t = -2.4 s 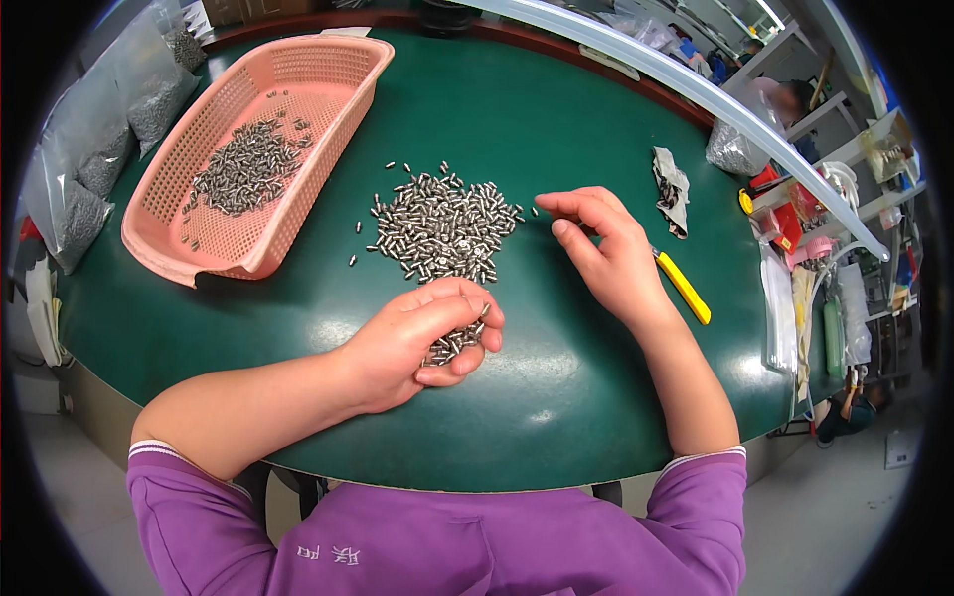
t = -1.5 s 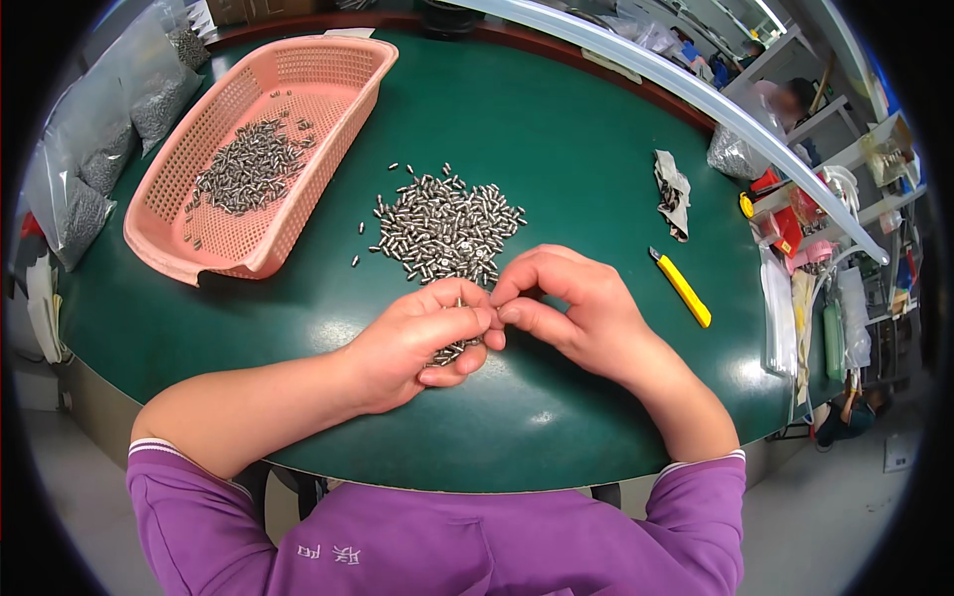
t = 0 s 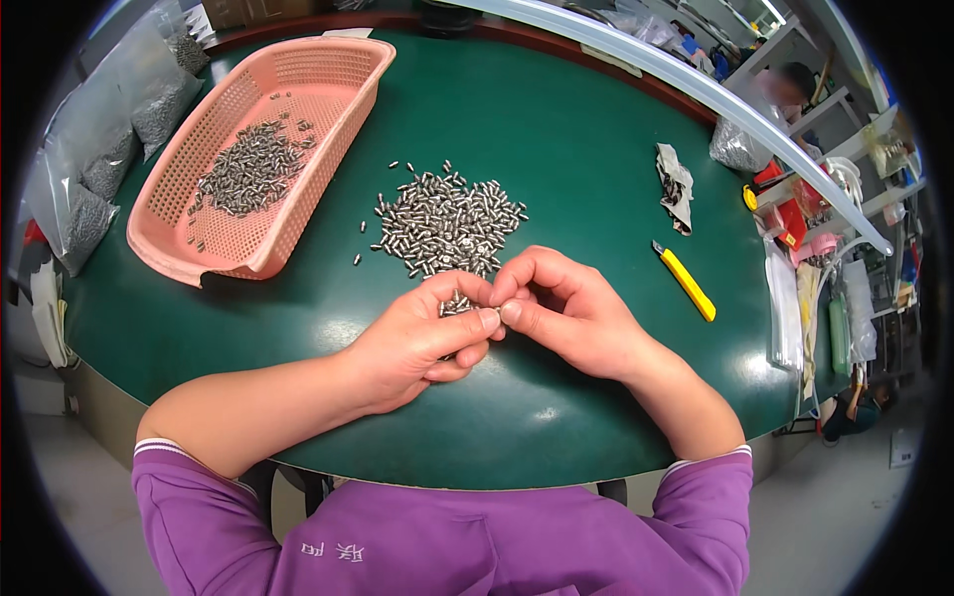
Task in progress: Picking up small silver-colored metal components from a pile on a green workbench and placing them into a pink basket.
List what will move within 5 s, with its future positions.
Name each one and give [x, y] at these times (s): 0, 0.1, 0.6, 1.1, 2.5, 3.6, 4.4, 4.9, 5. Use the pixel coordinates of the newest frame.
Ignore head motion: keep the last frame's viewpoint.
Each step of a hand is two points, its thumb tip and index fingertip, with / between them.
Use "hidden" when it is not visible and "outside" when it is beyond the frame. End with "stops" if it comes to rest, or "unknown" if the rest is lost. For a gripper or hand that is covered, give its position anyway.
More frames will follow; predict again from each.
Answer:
handful of small silver metal components: [455, 313] [454, 313] [452, 335] [455, 311] [454, 340] stops
left hand: [490, 308]/[494, 308] [487, 305]/[492, 306] [468, 290]/[491, 315] [489, 308]/[492, 302] [482, 296]/[492, 309] stops
right hand: [502, 307]/[495, 300] [504, 301]/[499, 293] [514, 280]/[511, 265] [502, 309]/[501, 299] [517, 276]/[509, 265] [516, 276]/[516, 265] [516, 270]/[507, 254] stops

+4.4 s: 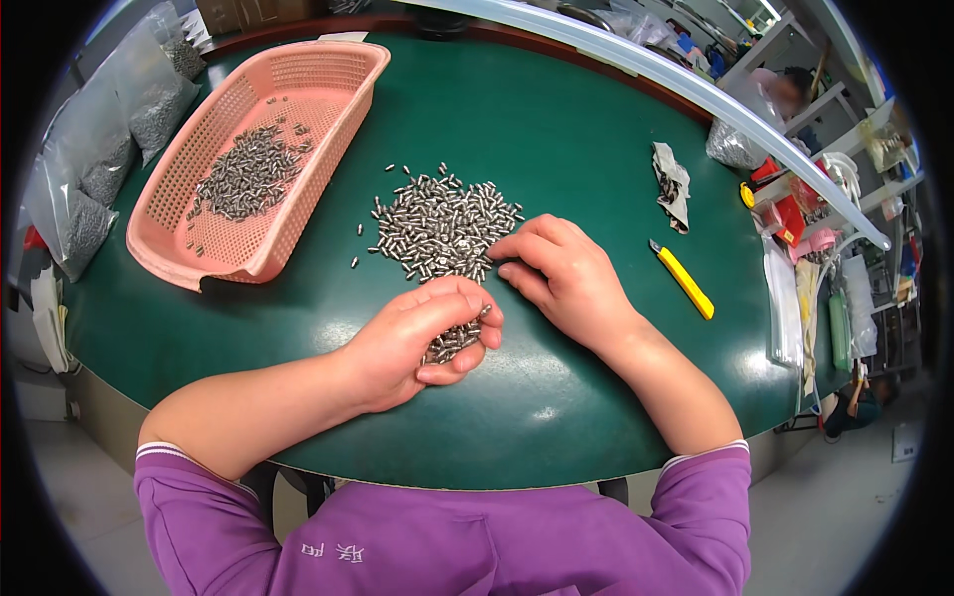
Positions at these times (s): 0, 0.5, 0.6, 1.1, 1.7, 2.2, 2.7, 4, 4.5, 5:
handful of small silver metal components: [452, 340] [453, 343] [453, 344] [456, 313] [452, 338] [449, 325] [454, 338] [451, 339] [450, 335] [449, 327]
left hand: [474, 296]/[487, 315] [478, 296]/[495, 320] [479, 298]/[493, 320] [491, 313]/[490, 314] [474, 290]/[497, 314] [481, 304]/[494, 310] [477, 294]/[495, 304] [479, 299]/[489, 302] [470, 292]/[492, 310] [482, 302]/[489, 301]
right hand: [513, 270]/[504, 254] [511, 270]/[506, 255] [514, 268]/[510, 254] [503, 308]/[499, 298] [524, 256]/[516, 243] [511, 285]/[508, 277] [517, 273]/[502, 255] [513, 281]/[504, 265] [516, 279]/[512, 269] [504, 285]/[495, 277]

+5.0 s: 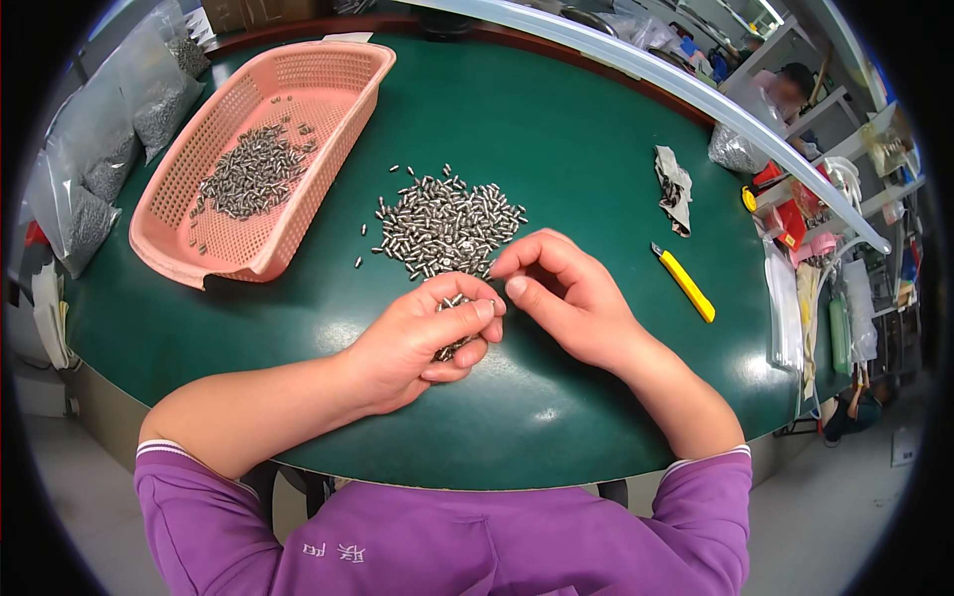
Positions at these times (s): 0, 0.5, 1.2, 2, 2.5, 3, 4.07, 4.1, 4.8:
left hand: [486, 303]/[493, 302] [476, 292]/[500, 308] [487, 307]/[495, 301] [483, 298]/[501, 304] [481, 295]/[495, 306] [469, 289]/[494, 311] [474, 281]/[495, 305] [474, 281]/[495, 306] [438, 256]/[460, 301]
right hand: [509, 287]/[500, 278] [523, 272]/[521, 259] [511, 283]/[503, 273] [514, 279]/[514, 276] [514, 278]/[505, 262] [508, 288]/[501, 274] [501, 327]/[509, 304] [502, 327]/[508, 304] [495, 320]/[498, 304]

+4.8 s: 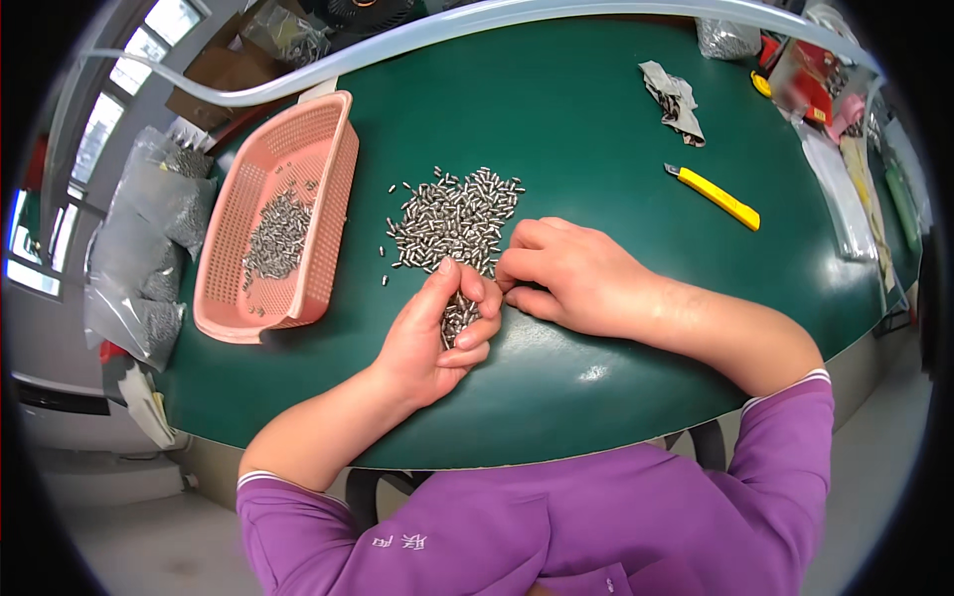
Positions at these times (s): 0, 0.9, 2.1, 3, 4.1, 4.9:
small bunch of silver metal components: hidden hidden [456, 278] [444, 295] [463, 318] hidden
left hand: [441, 257]/[470, 291] [203, 190]/[238, 192] [450, 275]/[454, 256] [438, 294]/[453, 273] [471, 320]/[482, 307] [441, 293]/[465, 289]
right hand: [520, 297]/[518, 281] [496, 277]/[499, 267] [509, 251]/[498, 239] [523, 282]/[510, 269] [490, 320]/[482, 306] [520, 298]/[514, 286]

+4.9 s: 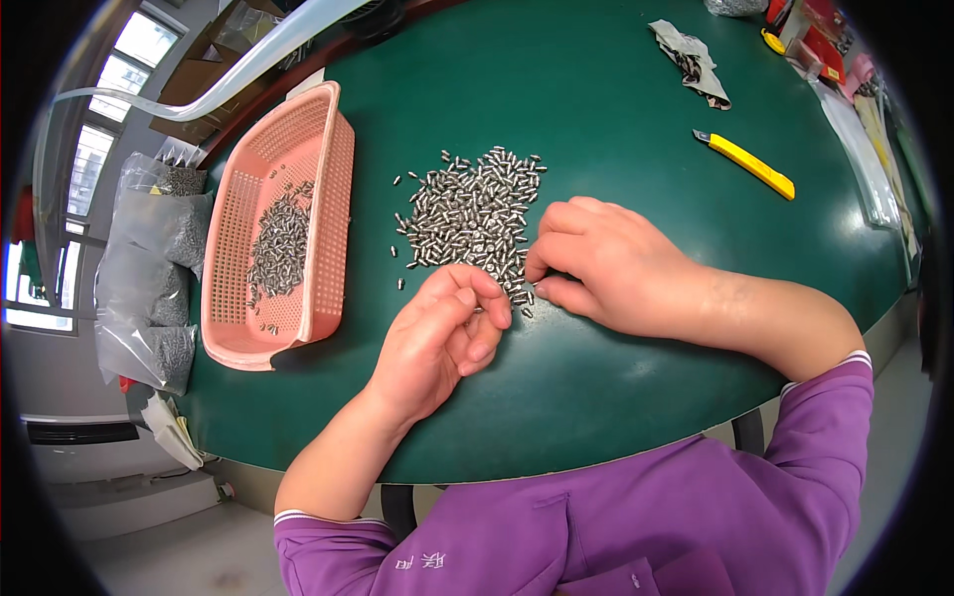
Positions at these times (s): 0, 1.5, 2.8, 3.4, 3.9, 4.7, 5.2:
small bunch of silver metal components: hidden [492, 321] [483, 317] [480, 316] [480, 315] [480, 314] [477, 308]
left hand: [465, 291]/[492, 284] [512, 327]/[517, 304] [507, 317]/[513, 293] [467, 287]/[507, 299] [475, 288]/[503, 293] [468, 287]/[503, 302] [494, 303]/[506, 298]
right hand: [552, 287]/[545, 274] [530, 324]/[522, 309] [532, 312]/[531, 299] [548, 278]/[529, 266] [551, 285]/[549, 276] [544, 267]/[533, 251] [542, 290]/[539, 274]

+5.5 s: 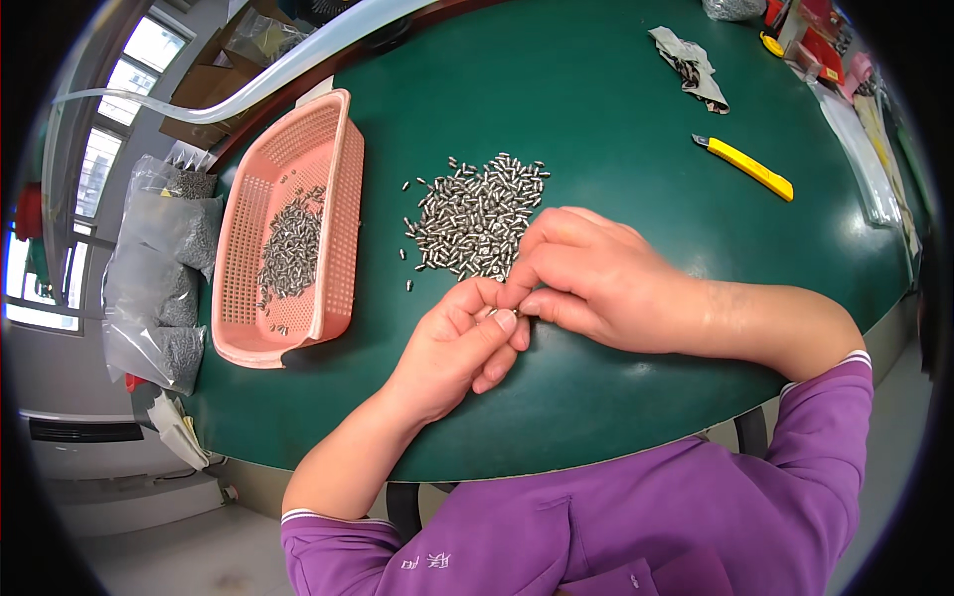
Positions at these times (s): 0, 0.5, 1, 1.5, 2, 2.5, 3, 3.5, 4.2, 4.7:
left hand: [507, 310]/[516, 308] [456, 278]/[497, 292] [518, 328]/[522, 306] [478, 298]/[512, 301] [498, 306]/[507, 300] [484, 294]/[509, 308] [461, 281]/[497, 292] [513, 322]/[515, 303] [469, 287]/[489, 287] [507, 315]/[518, 311]
right hand: [534, 313]/[531, 296] [549, 317]/[540, 307] [531, 322]/[524, 315] [545, 300]/[534, 287] [539, 303]/[535, 290] [541, 290]/[524, 276] [546, 299]/[536, 286] [530, 313]/[521, 301] [543, 307]/[530, 296] [531, 312]/[520, 301]

